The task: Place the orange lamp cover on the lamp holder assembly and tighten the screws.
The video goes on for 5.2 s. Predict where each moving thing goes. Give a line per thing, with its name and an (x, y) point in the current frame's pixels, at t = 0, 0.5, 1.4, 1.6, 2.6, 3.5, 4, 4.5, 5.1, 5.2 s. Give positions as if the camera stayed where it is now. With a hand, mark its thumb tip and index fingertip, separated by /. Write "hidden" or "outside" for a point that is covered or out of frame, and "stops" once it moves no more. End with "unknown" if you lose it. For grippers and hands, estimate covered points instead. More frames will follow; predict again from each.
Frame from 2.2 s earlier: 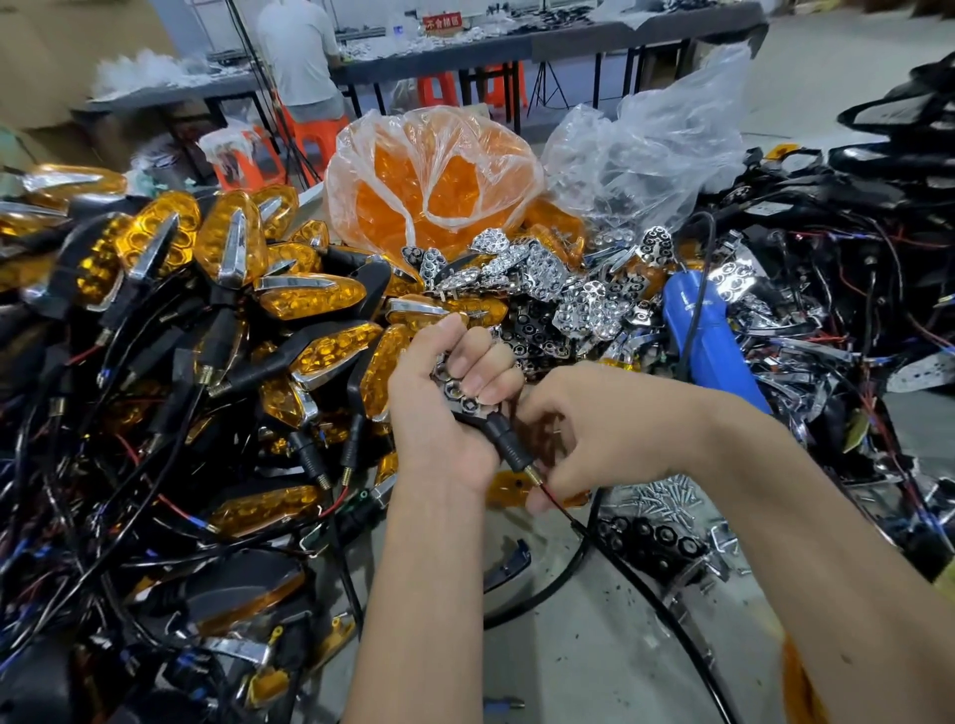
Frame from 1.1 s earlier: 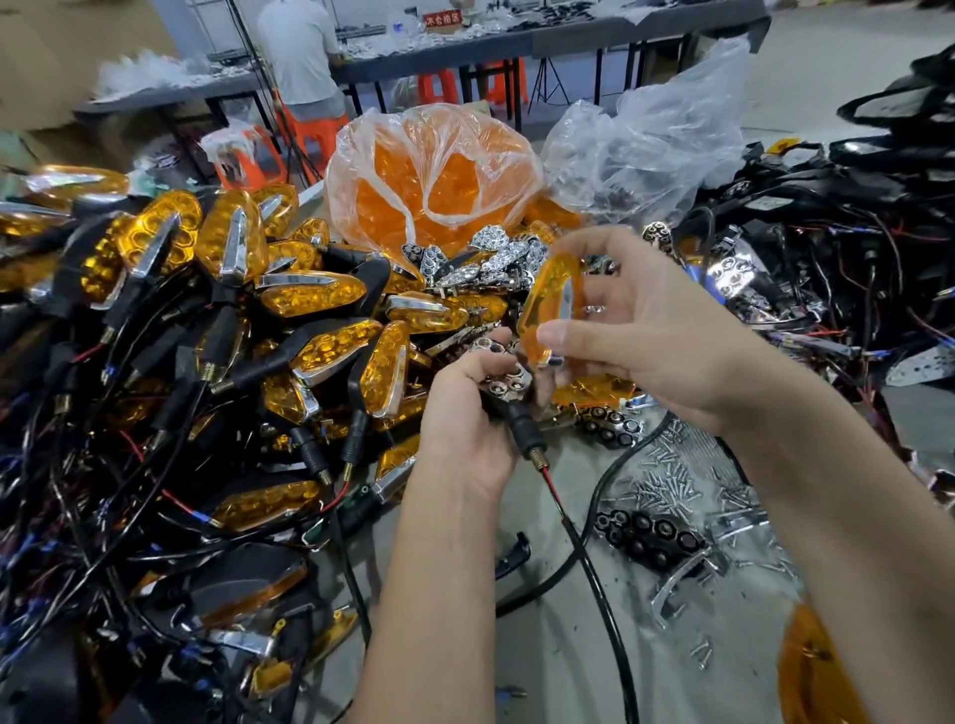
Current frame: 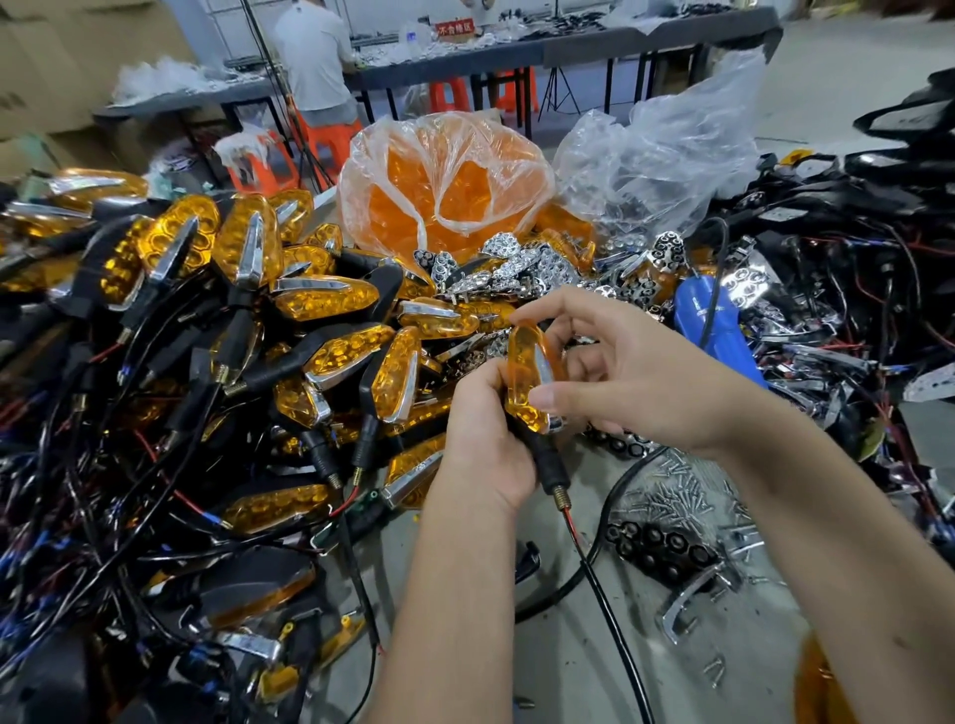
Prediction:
black lamp base with reflector and cable: (528, 418) (527, 413) (513, 423) (517, 420) (523, 416) (563, 334) (571, 312) (572, 323) (578, 368) (574, 361)
orange lamp cover with chrome strip: (534, 376) (538, 377) (527, 383) (530, 381) (533, 387) (539, 341) (565, 334) (570, 345) (586, 339) (583, 332)
left hand: (537, 371)/(566, 368) (535, 369)/(575, 362) (517, 378)/(551, 377) (525, 381)/(547, 372) (494, 332)/(552, 338) (498, 315)/(529, 302) (517, 328)/(523, 308) (519, 333)/(526, 321) (535, 313)/(560, 293) (526, 312)/(547, 298)
right hand: (533, 398)/(515, 323) (542, 394)/(528, 323) (522, 419)/(509, 332) (528, 402)/(524, 332) (536, 407)/(511, 335) (532, 372)/(544, 332) (556, 349)/(545, 286) (546, 342)/(546, 302) (564, 313)/(544, 362) (570, 292)/(551, 339)

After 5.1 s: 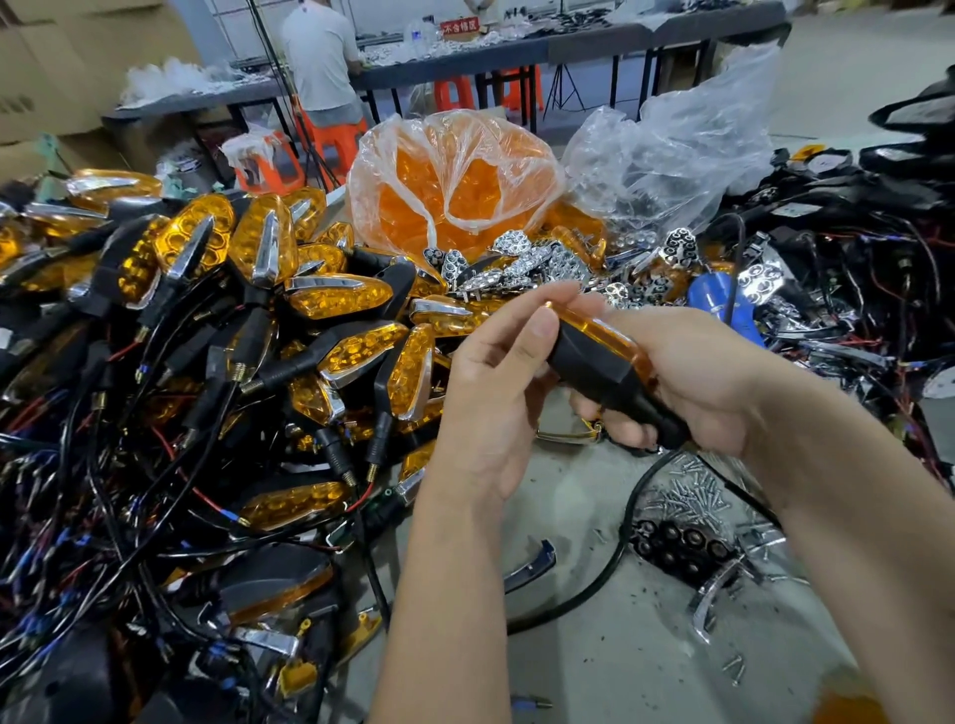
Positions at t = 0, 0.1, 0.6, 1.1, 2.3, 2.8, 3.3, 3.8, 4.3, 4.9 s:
black lamp base with reflector and cable: (594, 366) (590, 358) (567, 328) (559, 334) (572, 311) (578, 310) (585, 312) (584, 315) (594, 309) (605, 304)
orange lamp cover with chrome strip: (603, 336) (599, 330) hidden hidden (567, 288) (574, 341) (587, 339) (583, 339) (582, 328) (614, 325)
left hand: (552, 310)/(577, 290) (542, 309)/(563, 295) (527, 311)/(534, 313) (531, 312)/(531, 334) (529, 306)/(534, 288) (549, 312)/(554, 299) (547, 312)/(553, 310) (542, 316)/(549, 323) (568, 309)/(561, 304) (563, 323)/(563, 302)
right hand: (579, 310)/(559, 360) (585, 288)/(566, 336) (564, 348)/(551, 308) (562, 342)/(561, 335) (553, 339)/(558, 288) (583, 331)/(579, 335) (570, 347)/(580, 333) (560, 339)/(578, 346) (587, 322)/(569, 321) (574, 315)/(574, 310)

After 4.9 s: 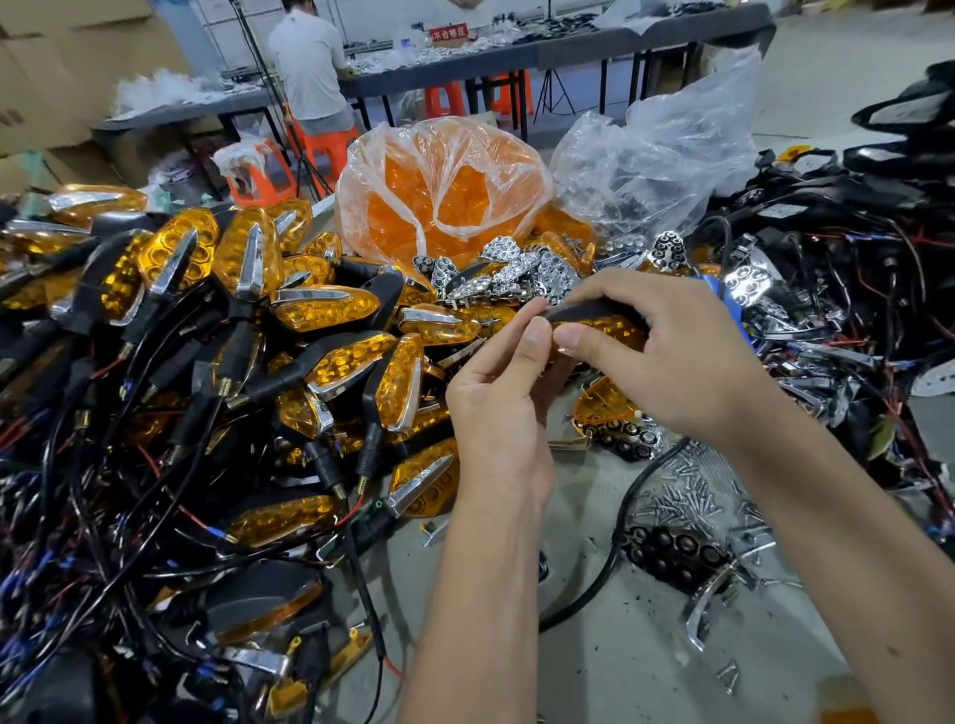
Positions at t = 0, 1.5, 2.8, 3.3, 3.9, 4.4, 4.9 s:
black lamp base with reflector and cable: (591, 311) (539, 397) (542, 405) (536, 398) (521, 380) (536, 342) (537, 384)
orange lamp cover with chrome strip: (600, 331) (548, 376) hidden (539, 372) (529, 369) (521, 367) (520, 402)
left hand: (549, 331)/(549, 309) (446, 355)/(493, 387) (412, 325)/(468, 379) (424, 340)/(499, 361) (404, 332)/(491, 352) (451, 305)/(565, 306) (491, 335)/(530, 340)
right hand: (560, 323)/(560, 317) (539, 393)/(538, 402) (531, 386)/(531, 388) (559, 440)/(551, 386) (538, 396)/(534, 367) (564, 330)/(539, 357) (655, 430)/(676, 449)

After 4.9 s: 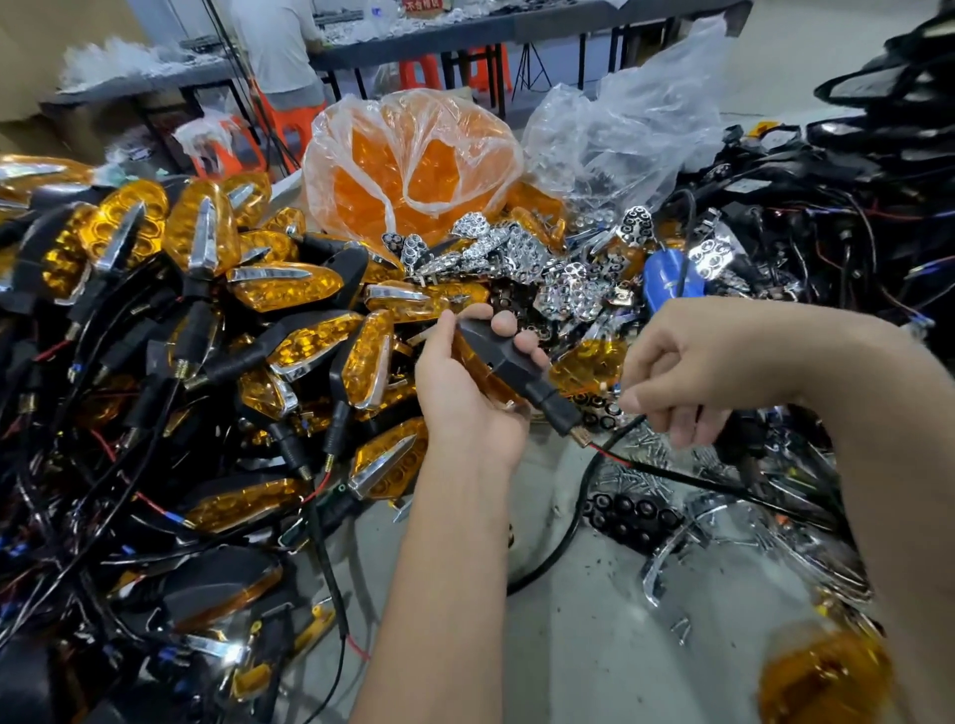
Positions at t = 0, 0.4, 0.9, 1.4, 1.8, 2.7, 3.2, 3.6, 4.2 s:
black lamp base with reflector and cable: (503, 358) (510, 321) (545, 285) (559, 278) (571, 276) (489, 360) (482, 350) (499, 359) (519, 380)
orange lamp cover with chrome strip: (486, 376) (502, 343) (545, 311) (556, 297) (562, 300) hidden hidden hidden hidden
left hand: (457, 310)/(494, 314) (462, 294)/(499, 298) (500, 291)/(508, 271) (511, 281)/(519, 269) (512, 278)/(539, 274) (456, 279)/(502, 333) (456, 272)/(524, 308) (467, 291)/(540, 309) (509, 305)/(551, 350)
right hand: (618, 401)/(638, 418) (519, 369)/(559, 365) (535, 321)/(537, 275) (553, 303)/(538, 283) (548, 296)/(535, 287) (638, 430)/(637, 436) (621, 454)/(630, 445) (616, 450)/(626, 449) (584, 307)/(597, 315)

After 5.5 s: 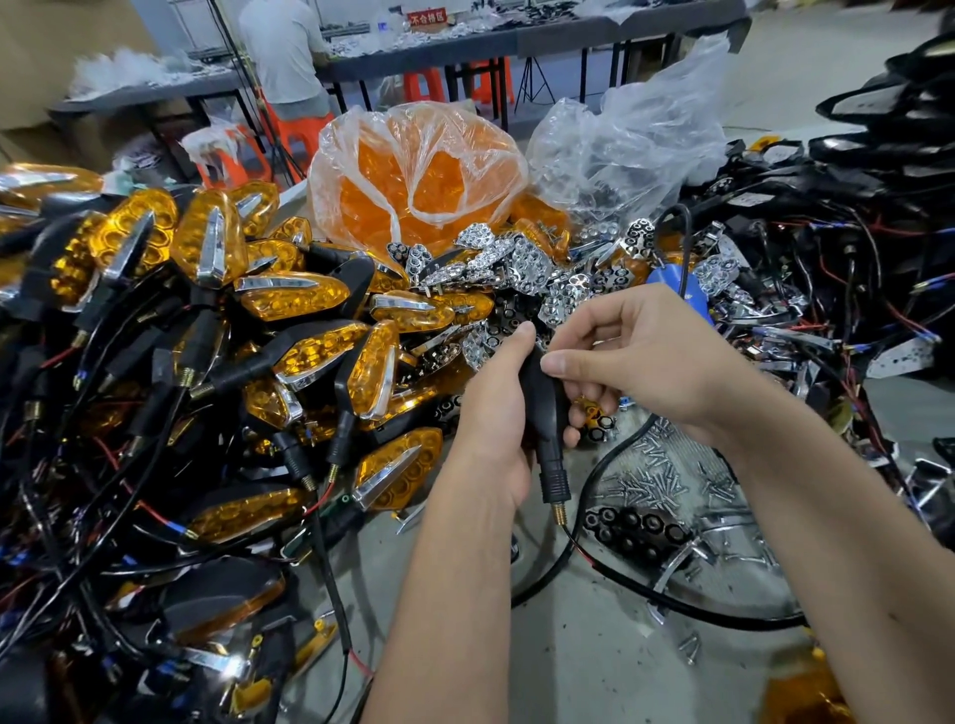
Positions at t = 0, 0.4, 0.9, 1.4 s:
left hand: (539, 323)/(581, 379) (541, 319)/(581, 368) (546, 314)/(587, 366) (555, 321)/(607, 374)
right hand: (542, 366)/(555, 368) (557, 332)/(569, 343) (553, 352)/(567, 344) (608, 287)/(622, 297)

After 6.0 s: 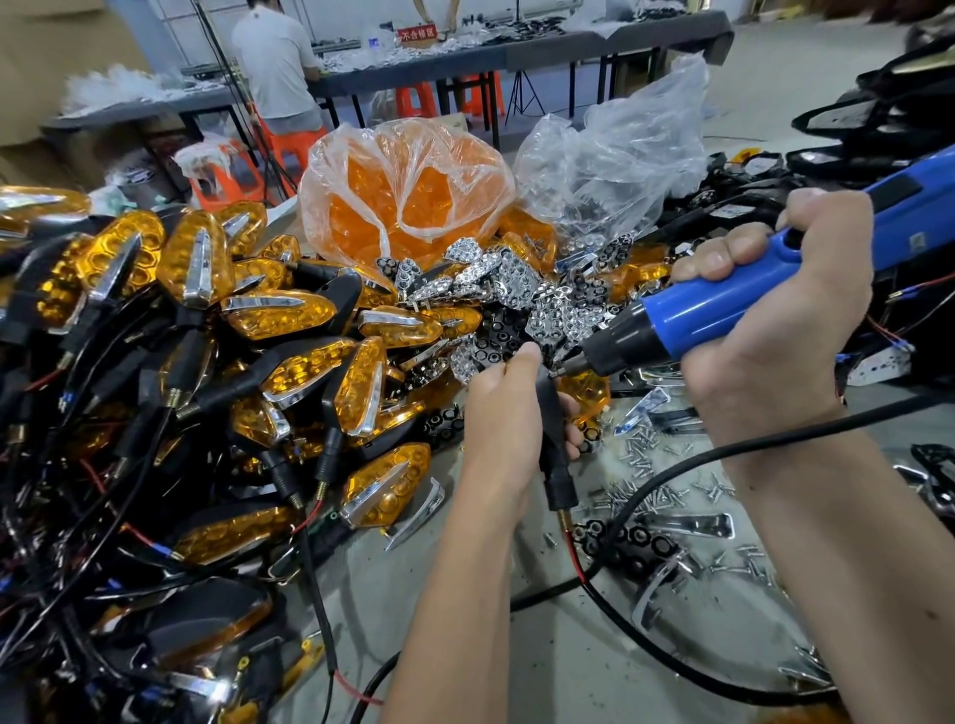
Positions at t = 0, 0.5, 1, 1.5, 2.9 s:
black lamp base with reflector and cable: (549, 421) (550, 423) (487, 391) (506, 365) (231, 270)
orange lamp cover with chrome strip: hidden hidden hidden (485, 385) (247, 250)
blue electric screwdriver: hidden (771, 256) (791, 234) (702, 311) (616, 334)
left hand: (533, 343)/(558, 388) (536, 357)/(562, 393) (476, 330)/(520, 354) (498, 336)/(539, 320) (120, 394)/(115, 365)

